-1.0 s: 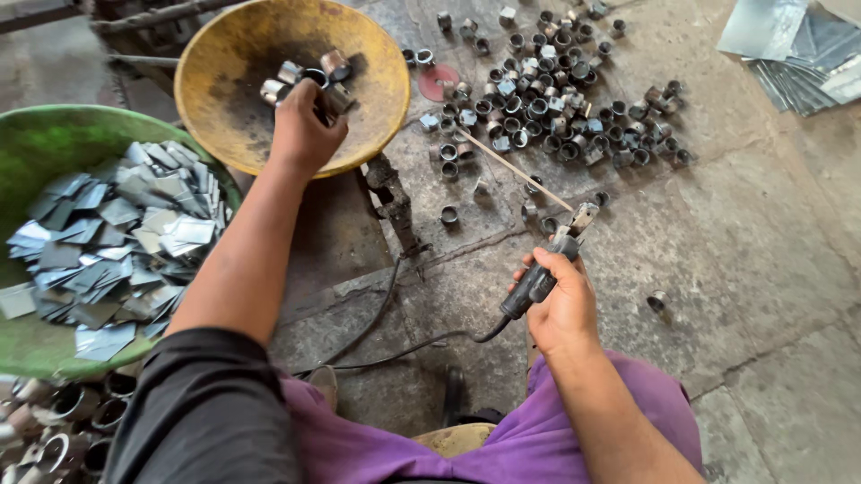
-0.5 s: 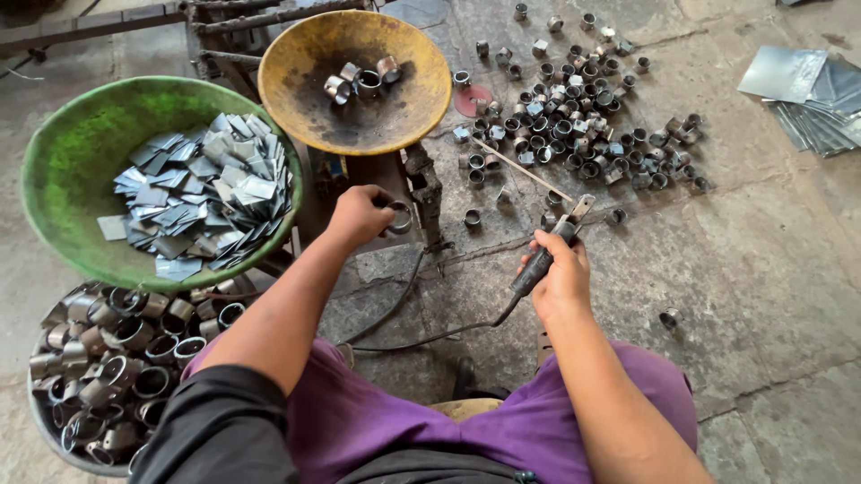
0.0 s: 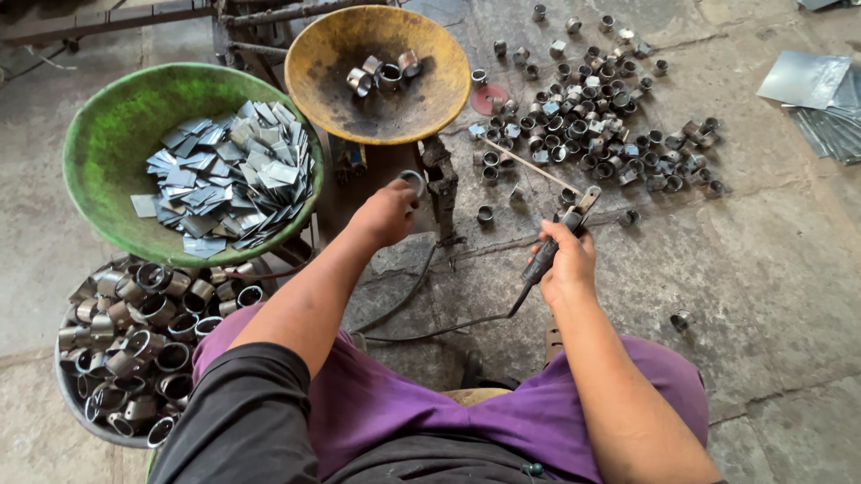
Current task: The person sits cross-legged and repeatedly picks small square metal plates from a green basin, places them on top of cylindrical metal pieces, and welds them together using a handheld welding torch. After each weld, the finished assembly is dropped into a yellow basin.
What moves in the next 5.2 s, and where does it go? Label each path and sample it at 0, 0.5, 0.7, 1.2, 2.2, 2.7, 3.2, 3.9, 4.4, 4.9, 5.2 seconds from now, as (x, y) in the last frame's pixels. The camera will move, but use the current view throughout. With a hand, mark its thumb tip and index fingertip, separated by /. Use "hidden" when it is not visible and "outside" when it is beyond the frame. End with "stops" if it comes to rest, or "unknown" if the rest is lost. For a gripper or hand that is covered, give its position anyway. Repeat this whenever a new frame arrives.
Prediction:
welding electrode holder with rod: (560, 237) (562, 233) (560, 234) (556, 233) (560, 231) (548, 232) (521, 240) (511, 245) (512, 241) (534, 233) (521, 237)
cylindrical metal piece: (410, 184) (417, 203) stops
left hand: (411, 215)/(416, 206) (408, 223)/(411, 210) (349, 179)/(337, 166) (306, 178)/(286, 171) (417, 212)/(405, 189) (420, 215)/(405, 188) (420, 212)/(411, 200) (421, 214)/(415, 209) (406, 209)/(407, 186) (425, 218)/(414, 212) (424, 221)/(417, 210)
right hand: (547, 223)/(560, 224) (547, 223)/(559, 220) (548, 223)/(556, 220) (542, 225)/(552, 224) (537, 234)/(556, 220) (514, 242)/(545, 225) (483, 261)/(519, 232) (477, 265)/(507, 233) (481, 265)/(505, 239) (495, 245)/(534, 231) (486, 251)/(522, 226)

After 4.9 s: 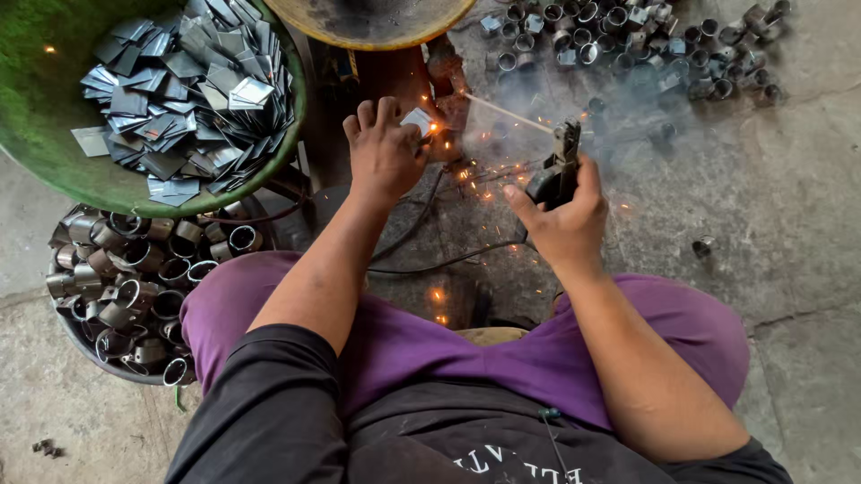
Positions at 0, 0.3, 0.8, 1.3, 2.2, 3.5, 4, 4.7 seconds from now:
welding electrode holder with rod: (558, 172) (542, 178) (494, 206) (491, 207) (540, 193) (545, 192) (545, 191) (622, 192)
left hand: (425, 149)/(412, 142) (424, 153)/(415, 140) (340, 80)/(330, 57) (354, 79)/(338, 55) (356, 76)/(345, 57) (366, 80)/(355, 57) (411, 149)/(414, 88) (431, 156)/(431, 95)
right hand: (510, 188)/(558, 168) (499, 196)/(543, 162) (459, 236)/(491, 182) (457, 233)/(484, 185) (497, 209)/(538, 169) (504, 205)/(539, 167) (504, 205)/(541, 171) (614, 179)/(641, 157)

